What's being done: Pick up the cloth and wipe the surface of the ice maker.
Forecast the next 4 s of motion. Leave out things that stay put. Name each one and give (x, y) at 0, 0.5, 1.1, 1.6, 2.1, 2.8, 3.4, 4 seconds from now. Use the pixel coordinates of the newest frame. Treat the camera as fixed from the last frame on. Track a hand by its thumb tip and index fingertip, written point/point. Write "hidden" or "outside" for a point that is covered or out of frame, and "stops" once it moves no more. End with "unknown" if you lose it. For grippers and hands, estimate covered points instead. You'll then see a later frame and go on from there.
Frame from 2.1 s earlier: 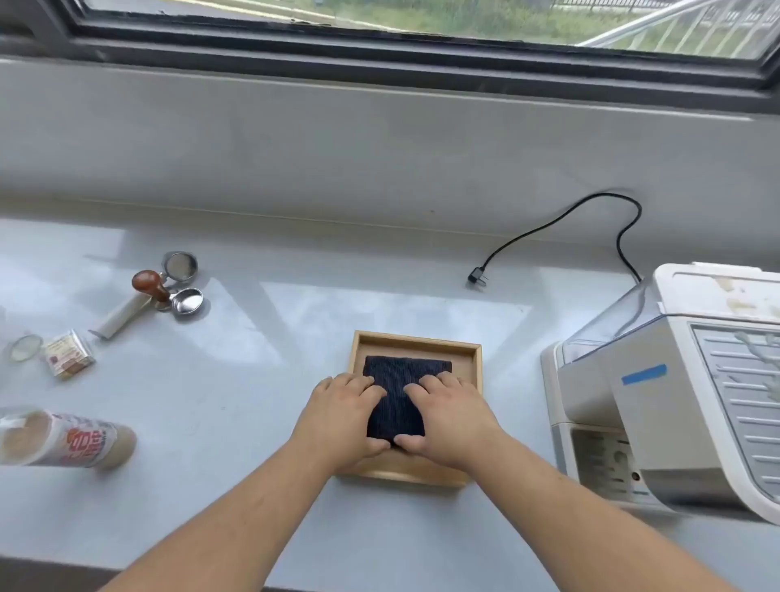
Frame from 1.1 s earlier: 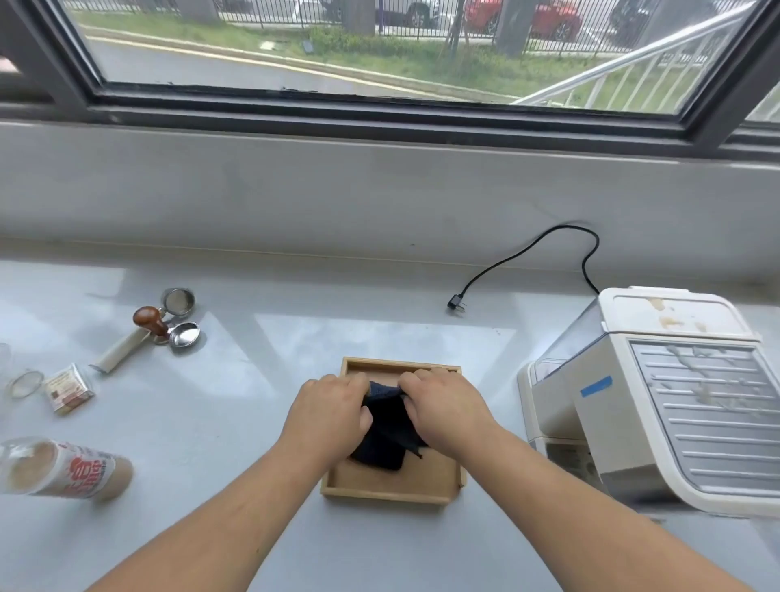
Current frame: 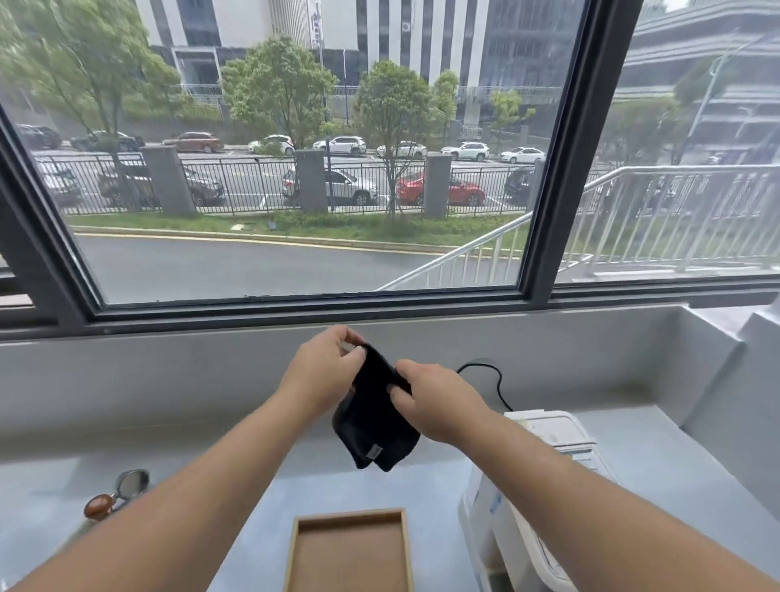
dark blue cloth: (375, 413) (459, 361) (567, 361) (547, 392) (529, 428) (551, 447) (594, 494) (570, 458)
left hand: (359, 348)/(364, 348) (462, 292)/(458, 293) (544, 384)/(513, 334) (542, 484)/(497, 408) (547, 511)/(513, 427) (553, 529)/(517, 417) (557, 541)/(524, 432) (557, 538)/(528, 435)
right hand: (392, 385)/(404, 392) (480, 328)/(473, 329) (582, 329)/(569, 327) (566, 390)/(556, 381) (531, 440)/(506, 421) (552, 508)/(515, 473) (612, 588)/(569, 533) (572, 510)/(544, 465)

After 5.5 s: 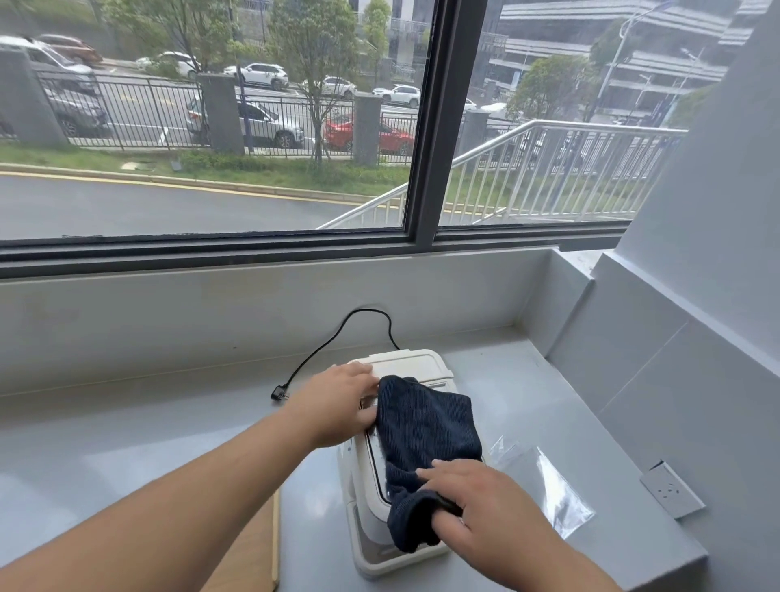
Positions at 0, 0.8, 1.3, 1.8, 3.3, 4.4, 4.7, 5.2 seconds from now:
dark blue cloth: (423, 446) (421, 393) (419, 364) (443, 367) (472, 485) (310, 490) (304, 457) (332, 457)
left hand: (377, 402)/(373, 393) (400, 397)/(401, 374) (427, 407)/(407, 368) (439, 417)/(415, 370) (436, 416)/(413, 374) (319, 429)/(309, 464) (302, 428)/(322, 438) (351, 442)/(342, 430)
right hand: (436, 511)/(407, 487) (437, 417)/(423, 371) (436, 370)/(422, 342) (446, 375)/(436, 369) (471, 508)/(497, 475) (333, 497)/(334, 464) (321, 449)/(329, 424) (345, 453)/(340, 425)

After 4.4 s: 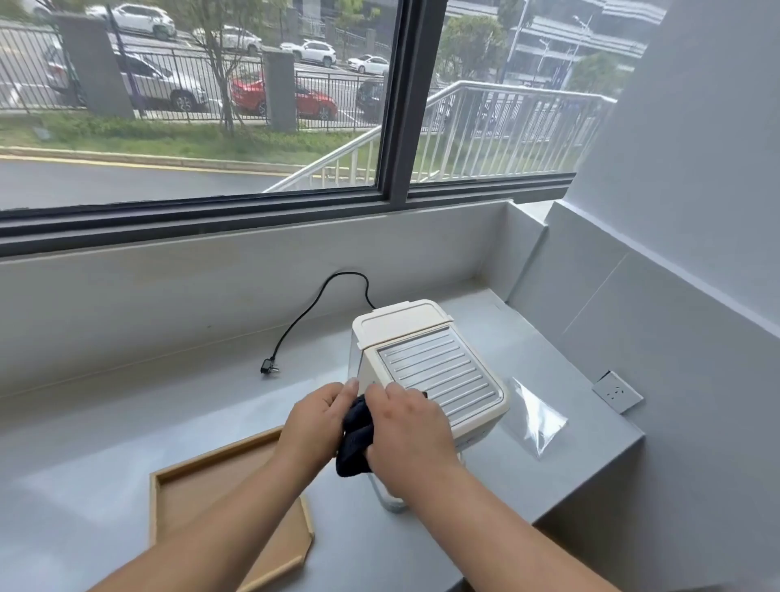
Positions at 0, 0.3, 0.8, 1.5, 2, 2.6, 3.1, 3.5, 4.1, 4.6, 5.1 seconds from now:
dark blue cloth: (356, 436) (341, 408) (369, 403) (351, 362) (347, 378) (351, 431) (379, 486) (413, 502) (446, 475) (470, 455) (466, 446)
left hand: (355, 379)/(347, 414) (338, 381)/(355, 388) (382, 387)/(365, 381) (353, 357)/(344, 336) (342, 371)/(346, 358) (349, 433)/(343, 426) (372, 482)/(363, 482) (407, 513)/(395, 517) (450, 490)/(451, 496) (488, 475)/(482, 482) (555, 421)/(548, 400)
right hand: (378, 438)/(373, 409) (355, 399)/(358, 375) (389, 393)/(374, 372) (421, 388)/(408, 366) (422, 388)/(409, 367) (424, 387)/(409, 367) (425, 386)/(412, 361) (446, 384)/(438, 372) (458, 509)/(446, 463) (477, 477)/(467, 464) (492, 443)/(480, 436)

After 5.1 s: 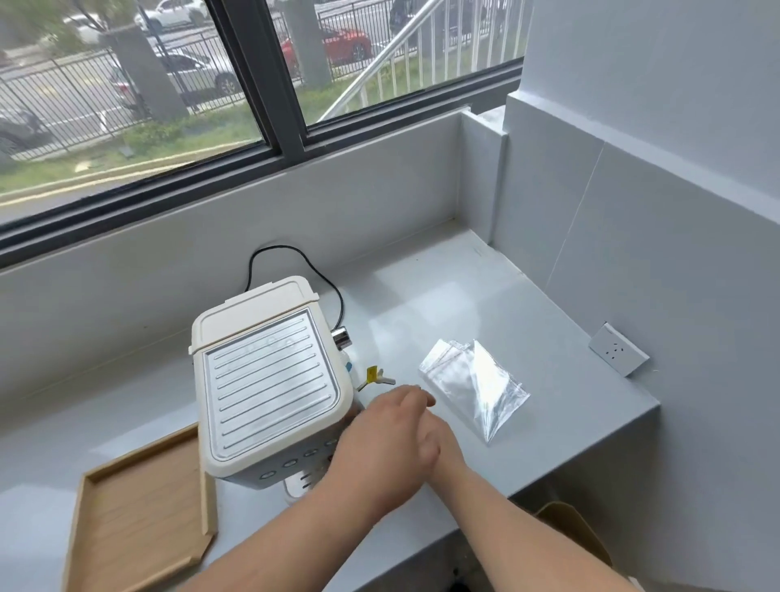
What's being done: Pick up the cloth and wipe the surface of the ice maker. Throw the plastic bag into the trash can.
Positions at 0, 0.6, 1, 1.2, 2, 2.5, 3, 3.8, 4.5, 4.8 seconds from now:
dark blue cloth: (372, 441) (370, 429) (378, 412) (378, 408) (346, 334) (325, 287) (286, 317) (283, 358) (263, 358) (263, 358)
left hand: (429, 421)/(434, 390) (336, 353)/(317, 329) (334, 354)/(309, 318) (334, 354)/(309, 317) (334, 351)/(308, 316) (333, 351)/(309, 313) (256, 347)/(248, 334) (197, 346)/(208, 322) (315, 375)/(319, 304) (385, 370)/(380, 298)
right hand: (398, 436)/(391, 426) (374, 434)/(373, 420) (383, 403)/(372, 394) (394, 395)/(375, 394) (333, 310)/(323, 320) (312, 280)/(312, 274) (261, 329)/(257, 321) (205, 370)/(212, 340) (338, 365)/(378, 303) (403, 364)/(439, 297)

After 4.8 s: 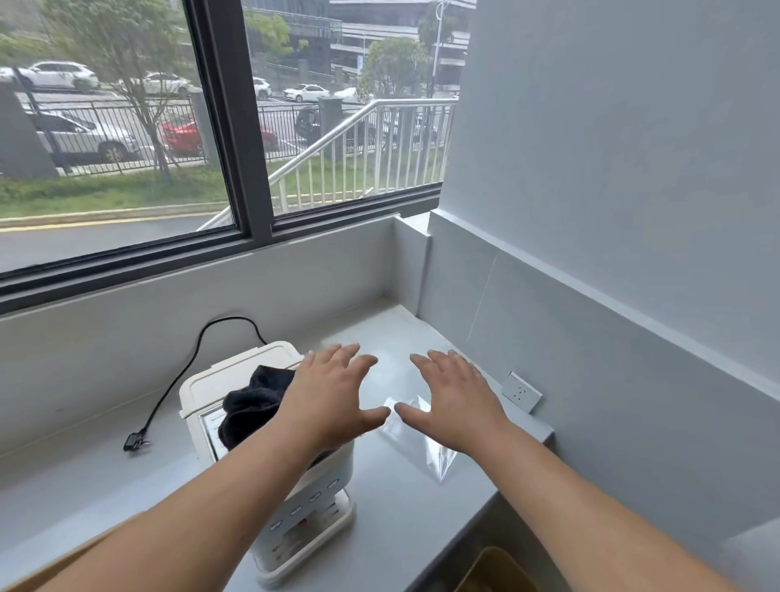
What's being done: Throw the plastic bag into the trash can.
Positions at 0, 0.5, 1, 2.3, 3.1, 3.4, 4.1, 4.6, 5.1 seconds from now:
clear plastic bag: (420, 439) (420, 439) (420, 439) (411, 440) (427, 423) (436, 408) (485, 380) (531, 386) (583, 445)
left hand: (389, 406)/(374, 353) (430, 393)/(414, 353) (441, 409)/(422, 377) (418, 435)/(404, 419) (450, 421)/(453, 427) (473, 417)/(470, 422) (496, 410)/(508, 405) (532, 432)/(552, 419) (584, 508)/(584, 462)
right hand: (400, 402)/(416, 351) (431, 393)/(442, 352) (441, 411)/(449, 375) (432, 459)/(431, 428) (446, 453)/(439, 426) (481, 435)/(463, 413) (518, 430)/(507, 383) (579, 458)/(545, 403) (605, 504)/(608, 465)

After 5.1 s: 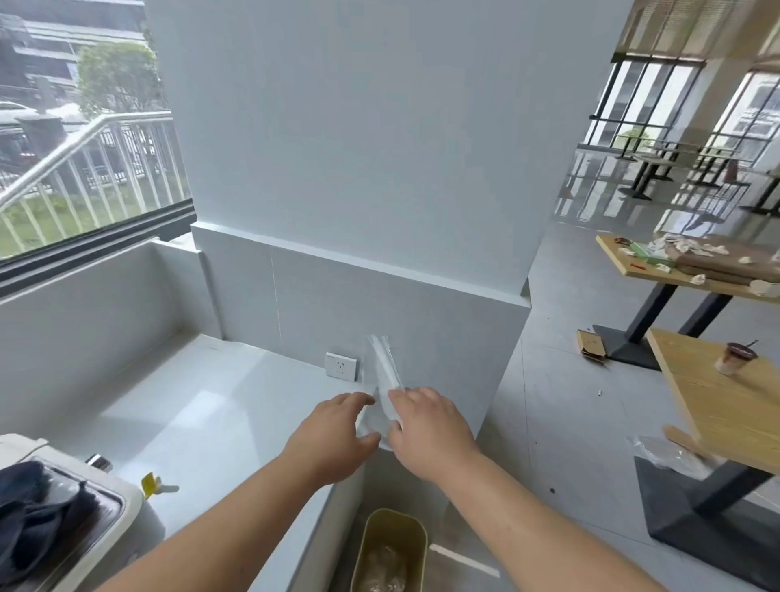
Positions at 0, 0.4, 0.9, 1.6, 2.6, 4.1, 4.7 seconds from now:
clear plastic bag: (380, 383) (388, 389) (397, 412) (394, 450) (380, 509) (382, 537) (382, 514)
left hand: (377, 429)/(373, 394) (389, 434)/(367, 388) (383, 447)/(362, 408) (369, 458)/(353, 426) (358, 464)/(350, 430) stops
right hand: (392, 417)/(389, 387) (387, 443)/(394, 393) (397, 459)/(402, 415) (398, 488)/(399, 452) (375, 542)/(384, 512) (378, 559)/(389, 542) (389, 519)/(396, 495)

